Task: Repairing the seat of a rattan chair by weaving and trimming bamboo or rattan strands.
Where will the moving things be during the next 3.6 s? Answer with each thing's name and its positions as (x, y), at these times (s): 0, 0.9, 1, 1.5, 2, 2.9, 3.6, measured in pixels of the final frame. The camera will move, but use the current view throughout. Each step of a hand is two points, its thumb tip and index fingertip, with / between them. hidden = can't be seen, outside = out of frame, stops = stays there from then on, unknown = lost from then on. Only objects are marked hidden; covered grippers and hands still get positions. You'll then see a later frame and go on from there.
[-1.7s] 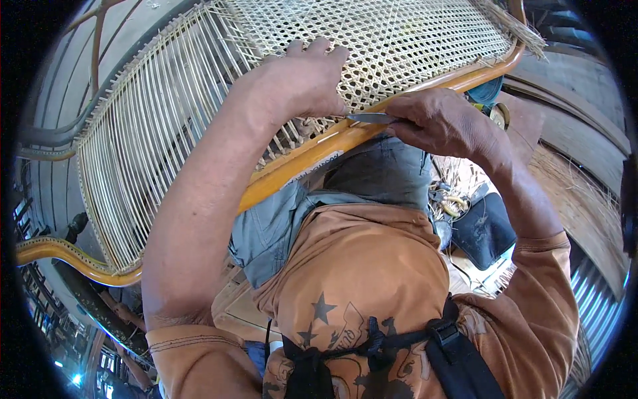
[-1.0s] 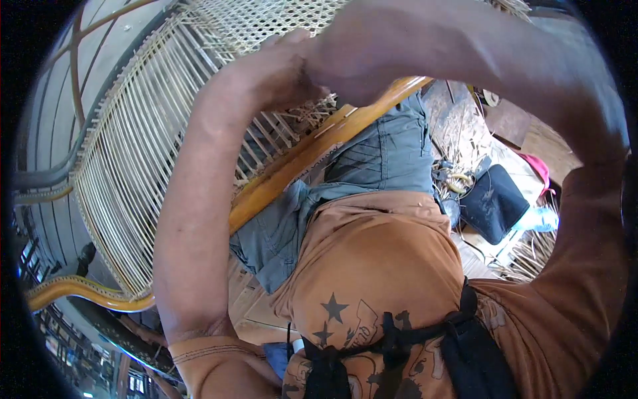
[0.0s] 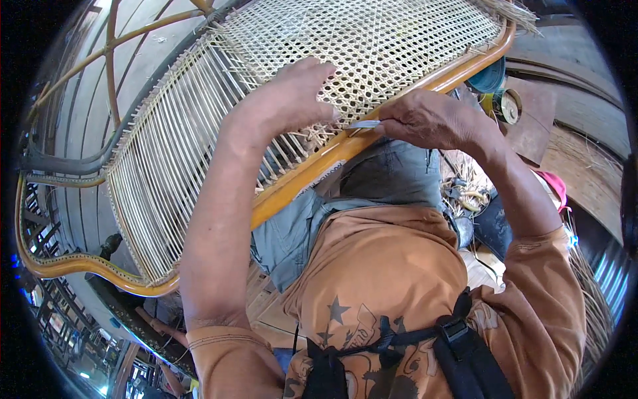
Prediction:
knife with black wrapped handle: (379, 124) (401, 195) (401, 197) (415, 196) stops
thin white-tipped glue stick: hidden hidden hidden hidden (459, 103) hidden (416, 134)
left hand: (329, 112)/(326, 65) (330, 129)/(332, 124) (330, 130)/(330, 125) (333, 135)/(332, 128) (321, 132)/(321, 126) (321, 131)/(323, 127) (333, 121)/(330, 119)
right hand: (386, 129)/(390, 127) (407, 214)/(407, 190) (410, 209)/(410, 186) (443, 136)/(443, 126) (466, 113)/(468, 112) (461, 82)/(458, 81) (442, 133)/(440, 125)

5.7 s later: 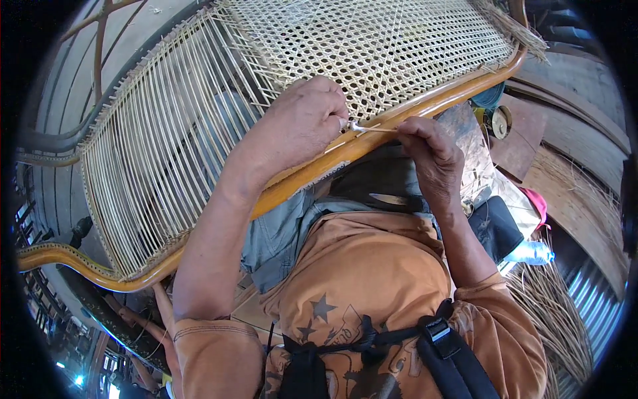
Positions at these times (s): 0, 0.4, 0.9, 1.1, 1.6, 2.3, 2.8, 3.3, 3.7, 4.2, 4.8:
knife with black wrapped handle: (407, 202) (407, 202) (407, 202) (407, 202) (407, 202) (407, 202) (424, 202) (416, 95) (403, 99) (435, 72) (408, 78)
thin white-tipped glue stick: (374, 129) (371, 125) (491, 136) (497, 139) (505, 135) hidden hidden hidden hidden hidden hidden
short rattan piece: hidden hidden hidden hidden hidden hidden hidden (275, 102) (275, 102) (284, 100) (294, 105)
left hand: (338, 120)/(335, 117) (337, 121)/(333, 116) (335, 118)/(331, 112) (332, 119)/(329, 110) (344, 127)/(346, 122) (259, 127)/(256, 119) (272, 112)/(268, 101) (280, 108)/(268, 102) (279, 111)/(267, 112) (284, 109)/(270, 107) (287, 107)/(275, 104)
right hand: (402, 138)/(402, 129) (406, 133)/(403, 124) (506, 155)/(510, 144) (511, 160)/(514, 148) (514, 152)/(514, 144) (465, 124)/(469, 116) (431, 220)/(426, 196) (392, 120)/(384, 85) (369, 119)/(364, 92) (408, 89)/(407, 71) (381, 101)/(371, 77)

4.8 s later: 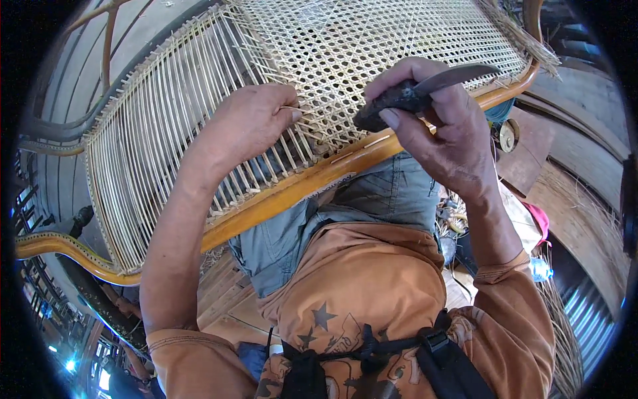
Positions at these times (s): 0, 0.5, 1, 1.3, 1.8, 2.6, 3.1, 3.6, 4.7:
knife with black wrapped handle: (421, 91) (430, 122) (401, 152) (397, 146) (388, 146) (381, 208) (413, 208) hidden hidden
left hand: (295, 112)/(283, 109) (334, 121)/(308, 110) (346, 134)/(320, 126) (342, 128)/(319, 124) (345, 126)/(322, 124) (340, 127)/(310, 122) (332, 127)/(308, 128) (337, 128)/(313, 130) (345, 123)/(326, 125)
right hand: (392, 115)/(383, 90) (429, 149)/(424, 126) (412, 164)/(417, 153) (411, 161)/(419, 151) (419, 169)/(422, 154) (408, 221)/(403, 204) (480, 197)/(481, 194) (488, 216)/(488, 215) (373, 130)/(373, 124)

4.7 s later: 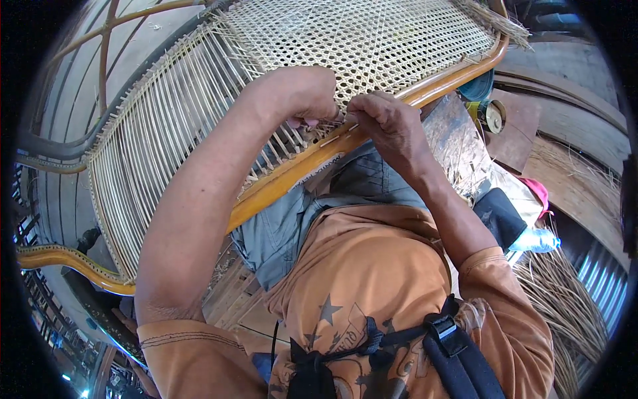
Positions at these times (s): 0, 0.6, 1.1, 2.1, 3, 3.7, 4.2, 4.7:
knife with black wrapped handle: hidden hidden hidden hidden hidden (416, 195) (445, 180) (492, 155)
left hand: (330, 114)/(313, 118) (295, 96)/(284, 102) (283, 114)/(272, 107) (290, 110)/(270, 112) (344, 112)/(322, 99) (348, 106)/(327, 93) (364, 200)/(362, 199) unknown
right hand: (355, 115)/(355, 110) (351, 121)/(348, 112) (347, 120)/(344, 108) (398, 125)/(397, 112) (390, 122)/(390, 112) (432, 202)/(435, 194) (427, 204)/(428, 187) (464, 165)/(467, 150)

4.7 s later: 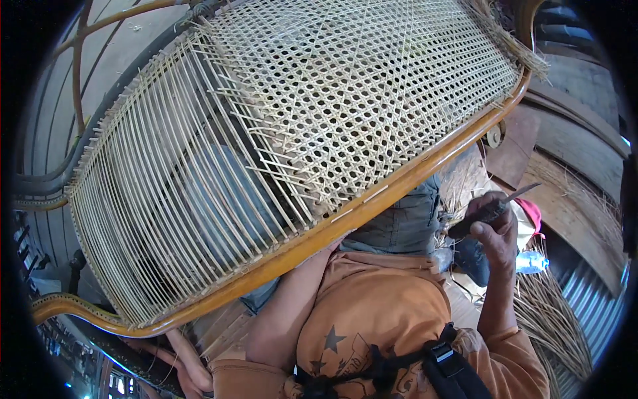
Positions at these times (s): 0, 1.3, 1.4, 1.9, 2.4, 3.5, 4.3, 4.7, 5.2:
knife with black wrapped handle: (496, 206) (431, 135) (455, 137) (450, 144) (437, 169) (398, 248) stops
right hand: (468, 227)/(471, 202) (394, 172)/(404, 143) (424, 160)/(433, 140) (420, 160)/(424, 139) (381, 202)/(398, 154) (467, 187)/(467, 183) (505, 182)/(506, 172) (386, 177)/(385, 164) (358, 181)/(355, 173)

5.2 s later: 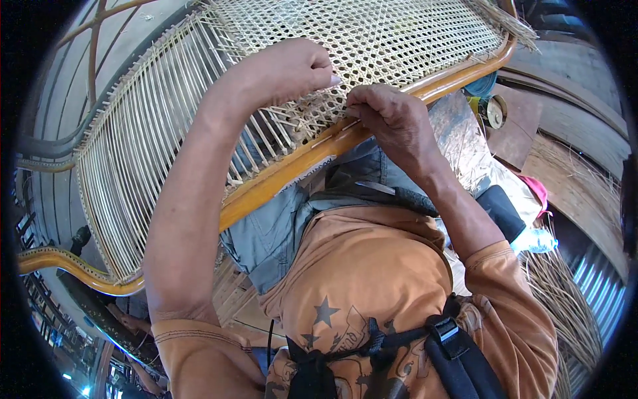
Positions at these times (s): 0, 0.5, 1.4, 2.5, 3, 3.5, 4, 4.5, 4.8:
rattan chair with woven cane panel: (261, 52) (261, 52) (222, 54) (219, 48) (225, 32) outside stops
bundle of rattan strands: (503, 20) (503, 20) (503, 20) (503, 20) (503, 20) (503, 20) (488, 51) (505, 69) (585, 68)
long rattan strand: hidden hidden hidden hidden hidden hidden (513, 86) (602, 161) (571, 97)
left hand: (327, 84)/(307, 86) (245, 171)/(241, 172) (184, 231)/(199, 231) (117, 203)/(134, 203) (133, 196)/(150, 214) (431, 99)/(422, 78) (478, 71)/(471, 44) (491, 66)/(483, 41) (575, 111)/(583, 100)
right hand: (352, 108)/(350, 102) (355, 109)/(351, 101) (456, 53)/(464, 45) (445, 175)/(440, 167) (464, 169)/(465, 168) (485, 54)/(484, 56) (521, 91)/(521, 89) unknown

